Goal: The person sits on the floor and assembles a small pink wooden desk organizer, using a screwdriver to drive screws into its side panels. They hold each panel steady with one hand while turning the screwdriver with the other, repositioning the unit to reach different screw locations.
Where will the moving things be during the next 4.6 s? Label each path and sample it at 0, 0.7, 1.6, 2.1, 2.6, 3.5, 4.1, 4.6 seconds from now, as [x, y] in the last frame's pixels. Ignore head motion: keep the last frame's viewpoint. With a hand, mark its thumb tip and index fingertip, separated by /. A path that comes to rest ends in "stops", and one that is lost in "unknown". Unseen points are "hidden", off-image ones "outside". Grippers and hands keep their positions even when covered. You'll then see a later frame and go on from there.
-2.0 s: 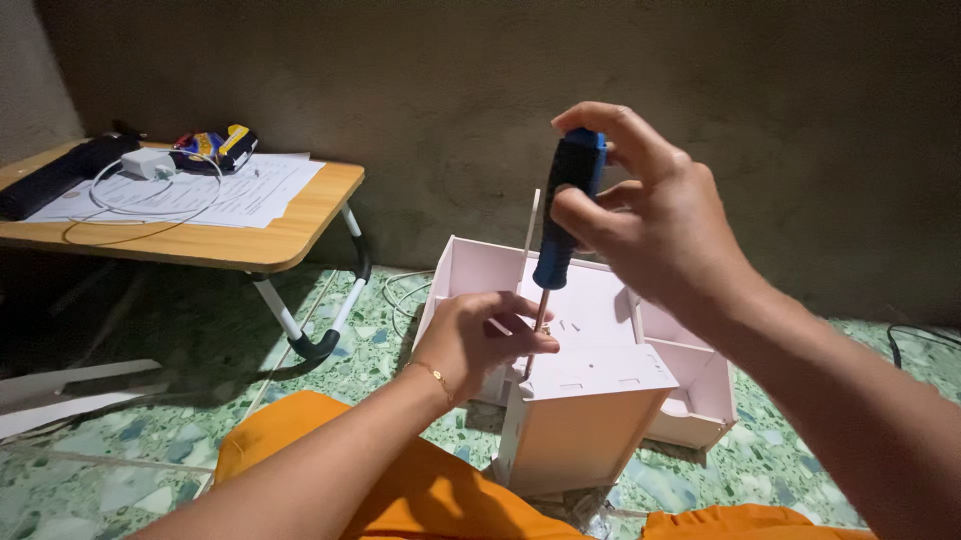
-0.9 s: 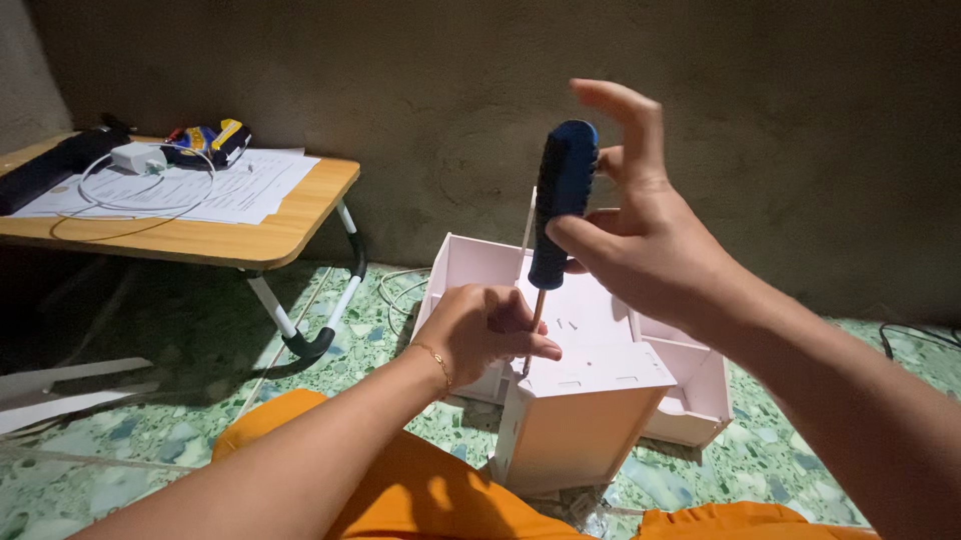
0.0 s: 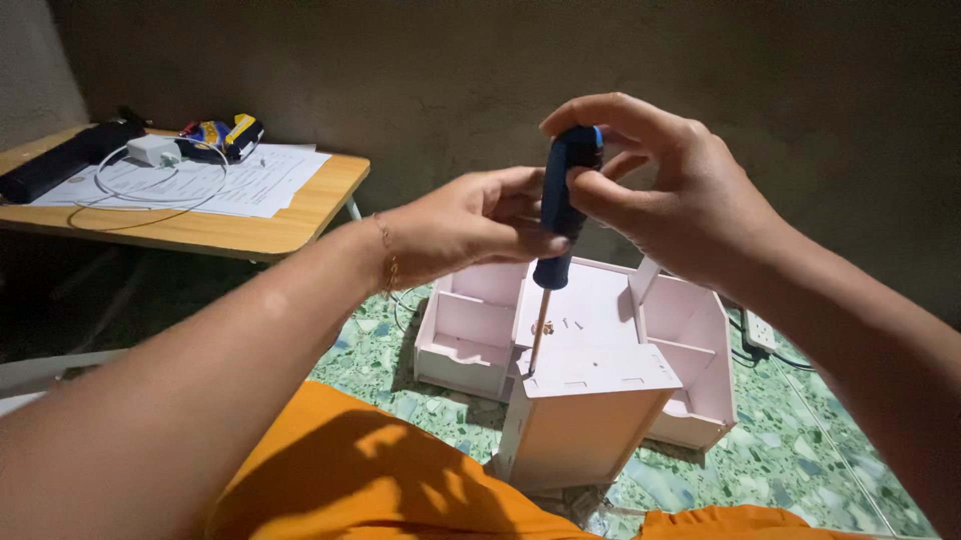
blue-handled screwdriver: [556, 252] [555, 253] [553, 252] [553, 250] [557, 252] [565, 254] [552, 291] [578, 276]
left hand: [553, 248]/[575, 202] [569, 255]/[553, 216] [551, 286]/[558, 251] [584, 293]/[547, 242] [559, 292]/[563, 256] [578, 304]/[598, 252] [585, 313]/[549, 283] [571, 318]/[563, 284]
right hand: [569, 190]/[550, 140] [566, 204]/[607, 168] [567, 193]/[559, 159] [557, 186]/[577, 158] [564, 214]/[558, 183] [585, 206]/[583, 187] [555, 188]/[598, 157] [569, 222]/[590, 183]

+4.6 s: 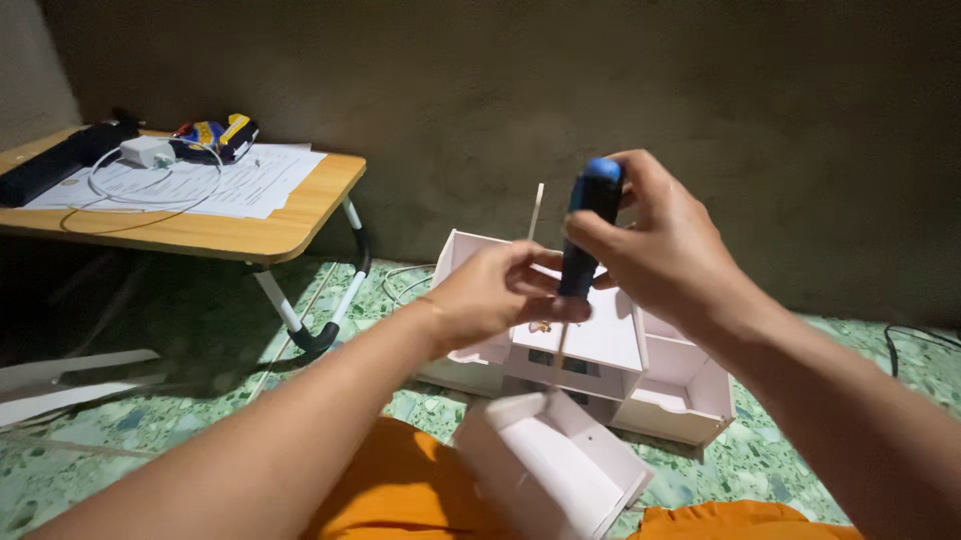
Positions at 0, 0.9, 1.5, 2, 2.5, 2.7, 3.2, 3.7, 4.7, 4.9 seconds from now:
blue-handled screwdriver: [578, 272] [615, 249] [602, 244] [584, 248] [580, 247] [577, 247] [578, 247] [565, 239] [558, 243] [554, 242]
pink wooden drawer: [553, 465] [584, 428] [579, 403] stops
left hand: [572, 314]/[563, 281] [527, 364]/[513, 379] [522, 327]/[544, 305] [540, 320]/[562, 314] [537, 322]/[561, 316] [537, 322]/[561, 317] [541, 324]/[558, 318] [546, 318]/[558, 311] [547, 316]/[563, 305] [542, 317]/[551, 312]
right hand: [569, 217]/[590, 178] [643, 189]/[677, 133] [626, 185]/[660, 104] [602, 195]/[631, 111] [592, 197]/[618, 112] [586, 200]/[614, 113] [578, 182]/[621, 121] [575, 179]/[586, 107] [569, 176]/[565, 127] [573, 171]/[564, 123]

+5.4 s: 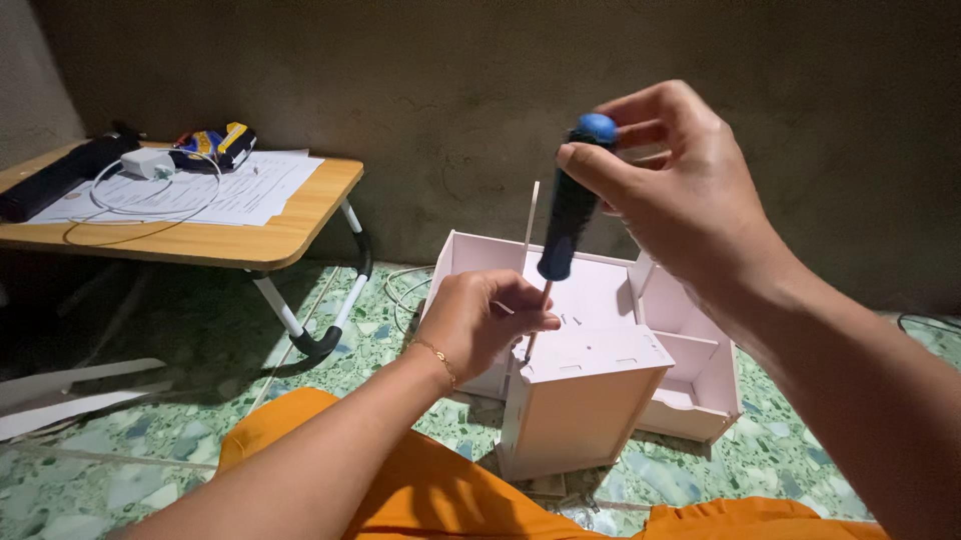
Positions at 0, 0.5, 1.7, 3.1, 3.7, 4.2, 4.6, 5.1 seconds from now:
left hand: [553, 325]/[546, 310] [548, 299]/[553, 292] [546, 305]/[553, 299] [547, 321]/[546, 315] [557, 324]/[535, 314] [528, 272]/[548, 286] [547, 322]/[551, 315] [555, 326]/[546, 315]
right hand: [572, 161]/[599, 127] [581, 168]/[569, 122] [562, 180]/[552, 147] [558, 208]/[548, 170] [549, 202]/[545, 178] [552, 198]/[564, 168] [551, 207]/[541, 189] [548, 205]/[574, 176]

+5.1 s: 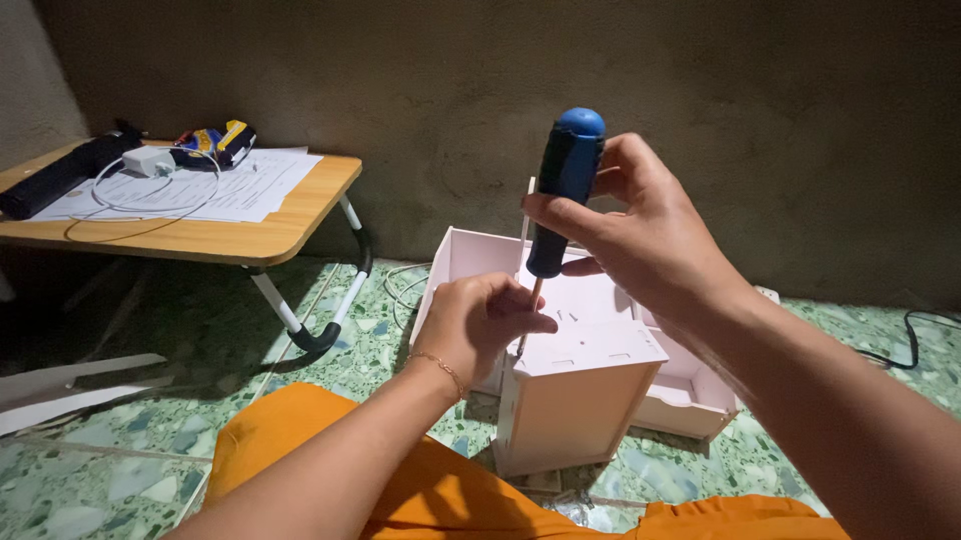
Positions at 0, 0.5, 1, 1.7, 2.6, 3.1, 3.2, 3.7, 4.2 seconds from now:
left hand: [548, 325]/[539, 314] [545, 319]/[553, 304] [545, 331]/[532, 325] [527, 273]/[545, 286] [549, 328]/[519, 319] [544, 324]/[534, 313] [549, 328]/[531, 317] [553, 320]/[561, 313] [553, 333]/[530, 321]
right hand: [537, 203]/[565, 173] [546, 215]/[561, 161] [540, 210]/[576, 178] [542, 205]/[552, 184] [543, 204]/[566, 167] [547, 185]/[576, 156] [548, 184]/[585, 160] [555, 211]/[560, 154] [551, 188]/[578, 161]

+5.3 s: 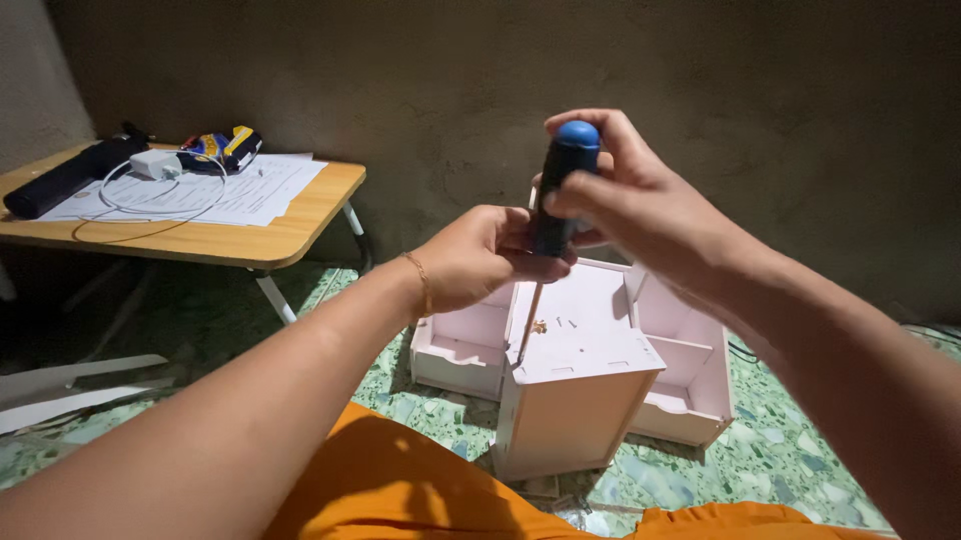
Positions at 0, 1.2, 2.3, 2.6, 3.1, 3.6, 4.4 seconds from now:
blue-handled screwdriver: [548, 245] [555, 247] [544, 239] [559, 241] [559, 242] [569, 245] [557, 239]
left hand: [565, 276]/[575, 247] [570, 300]/[571, 265] [526, 347]/[535, 288] [539, 375]/[537, 327] [533, 380]/[541, 349] stops
right hand: [557, 194]/[551, 133] [569, 87]/[549, 163] [549, 191]/[558, 157] [562, 204]/[574, 175] [560, 210]/[563, 158] [528, 178]/[560, 199] [565, 177]/[566, 107]

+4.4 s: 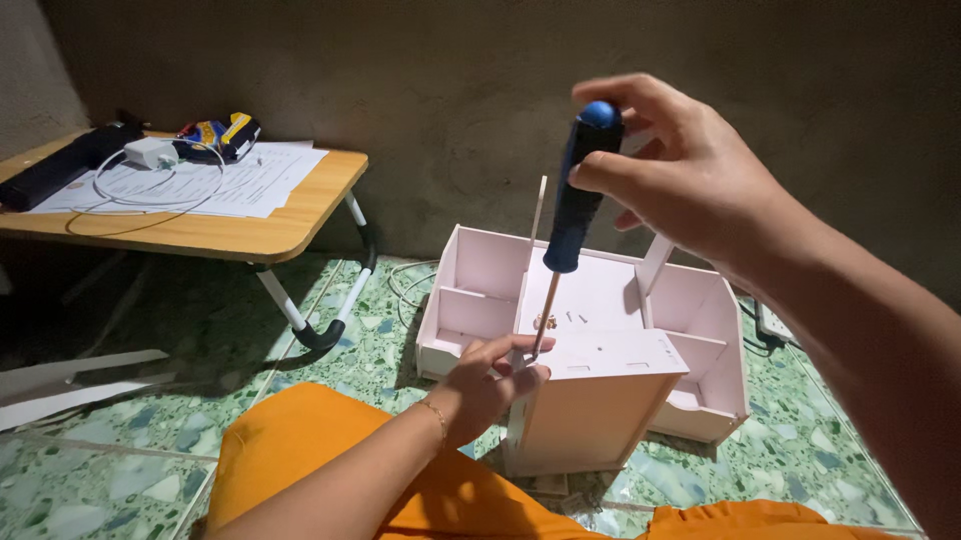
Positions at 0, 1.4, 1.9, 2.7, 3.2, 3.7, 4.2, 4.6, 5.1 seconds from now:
right hand: [577, 172]/[577, 98] [598, 137]/[603, 118] [610, 129]/[605, 113] [614, 134]/[598, 113] [623, 134]/[614, 123] [605, 136]/[603, 118] [590, 132]/[593, 112] [596, 139]/[604, 124] [609, 148]/[606, 85]

